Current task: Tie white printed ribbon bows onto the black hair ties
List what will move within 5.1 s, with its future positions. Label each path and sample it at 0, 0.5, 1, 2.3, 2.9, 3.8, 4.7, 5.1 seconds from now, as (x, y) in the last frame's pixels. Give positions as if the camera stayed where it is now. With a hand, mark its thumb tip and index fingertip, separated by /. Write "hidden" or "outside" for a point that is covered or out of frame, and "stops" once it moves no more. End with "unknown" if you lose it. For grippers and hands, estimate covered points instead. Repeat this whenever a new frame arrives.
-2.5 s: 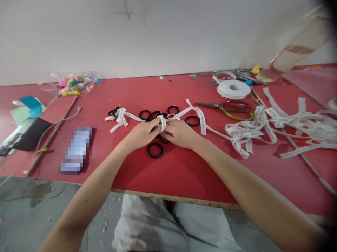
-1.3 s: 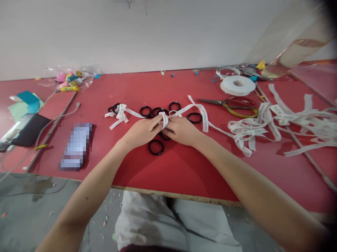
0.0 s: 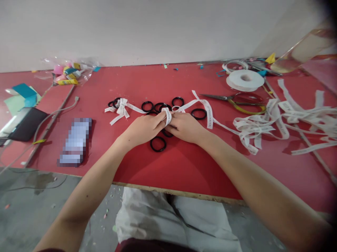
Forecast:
white printed ribbon strip: (168, 115) (168, 115) (167, 116) (153, 115) (157, 117) (162, 118) (165, 118) (165, 118)
left hand: (164, 121)/(165, 118) (164, 120)/(167, 117) (164, 121)/(169, 119) (167, 111)/(176, 100) (172, 115)/(179, 113) (171, 121)/(177, 117) (166, 124)/(171, 119) (166, 124)/(170, 118)
right hand: (163, 124)/(162, 125) (163, 124)/(162, 125) (164, 123)/(164, 126) (164, 120)/(169, 127) (164, 121)/(165, 127) stops

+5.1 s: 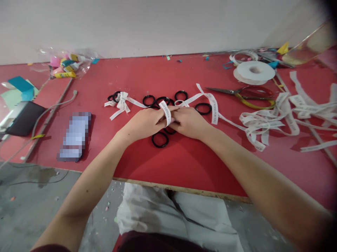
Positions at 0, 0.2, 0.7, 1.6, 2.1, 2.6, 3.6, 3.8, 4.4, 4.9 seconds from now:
white printed ribbon strip: (167, 113) (167, 112) (167, 112) (168, 114) (166, 115) (165, 120) stops
left hand: (169, 119)/(173, 113) (166, 119)/(172, 112) (167, 120)/(173, 112) (164, 121)/(171, 110) (165, 120)/(173, 107) (171, 124)/(173, 111) (173, 123)/(169, 113) (173, 123)/(170, 112) (173, 122)/(167, 113) (169, 120)/(166, 113)

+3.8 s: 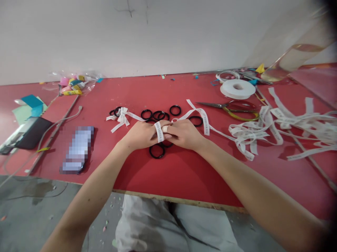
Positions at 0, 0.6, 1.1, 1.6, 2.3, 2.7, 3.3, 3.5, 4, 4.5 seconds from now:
white printed ribbon strip: (160, 132) (160, 131) (162, 131) (163, 131) (163, 131) (164, 131) (164, 130) (161, 130) (159, 140) (157, 143)
left hand: (169, 135)/(166, 125) (168, 134)/(164, 126) (165, 133)/(163, 126) (163, 132)/(163, 125) (164, 133)/(161, 126) (161, 134)/(156, 134) (165, 132)/(161, 128) (169, 131)/(163, 125) (170, 142)/(174, 133) (168, 150)/(176, 136)
right hand: (162, 134)/(162, 133) (164, 132)/(165, 135) (166, 132)/(164, 135) (166, 133)/(164, 135) (166, 133)/(166, 136) (165, 134)/(166, 137) (166, 132)/(166, 136) (165, 131)/(161, 131) (163, 143)/(159, 144) (158, 147)/(156, 145)

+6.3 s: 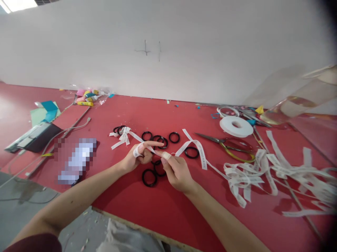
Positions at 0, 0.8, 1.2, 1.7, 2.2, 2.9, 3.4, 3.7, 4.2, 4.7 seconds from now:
white printed ribbon strip: (151, 149) (146, 150) (155, 156) (153, 168) (156, 159) (146, 169) (145, 176) (152, 175) (149, 173) (140, 153)
left hand: (144, 144)/(163, 145) (154, 146)/(159, 133) (156, 157)/(159, 154) (161, 185)/(161, 173) (144, 149)/(167, 150) (157, 180)/(173, 191) (158, 190)/(173, 209) (164, 178)/(172, 204) (157, 190)/(165, 203) (144, 139)/(172, 145)
right hand: (163, 159)/(153, 152) (151, 167)/(150, 168) (157, 166)/(153, 168) (160, 161)/(152, 156) (161, 160)/(159, 146) (158, 168)/(150, 159) (154, 176)/(146, 166) (160, 167)/(153, 162) (163, 160)/(155, 159) (160, 160)/(157, 161)

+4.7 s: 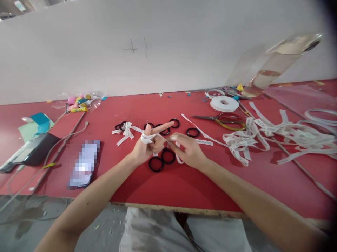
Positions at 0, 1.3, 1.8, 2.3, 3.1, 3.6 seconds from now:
white printed ribbon strip: (149, 139) (156, 142) (157, 142) (150, 139) (146, 138) (151, 140)
left hand: (151, 122)/(177, 125) (163, 130)/(177, 125) (164, 131)/(174, 123) (155, 125)/(170, 134) (151, 124)/(165, 117) (157, 127)/(169, 122)
right hand: (168, 142)/(166, 144) (163, 155)/(156, 151) (163, 154)/(156, 151) (153, 164)/(149, 149) (152, 169)/(148, 149) (150, 171)/(147, 145)

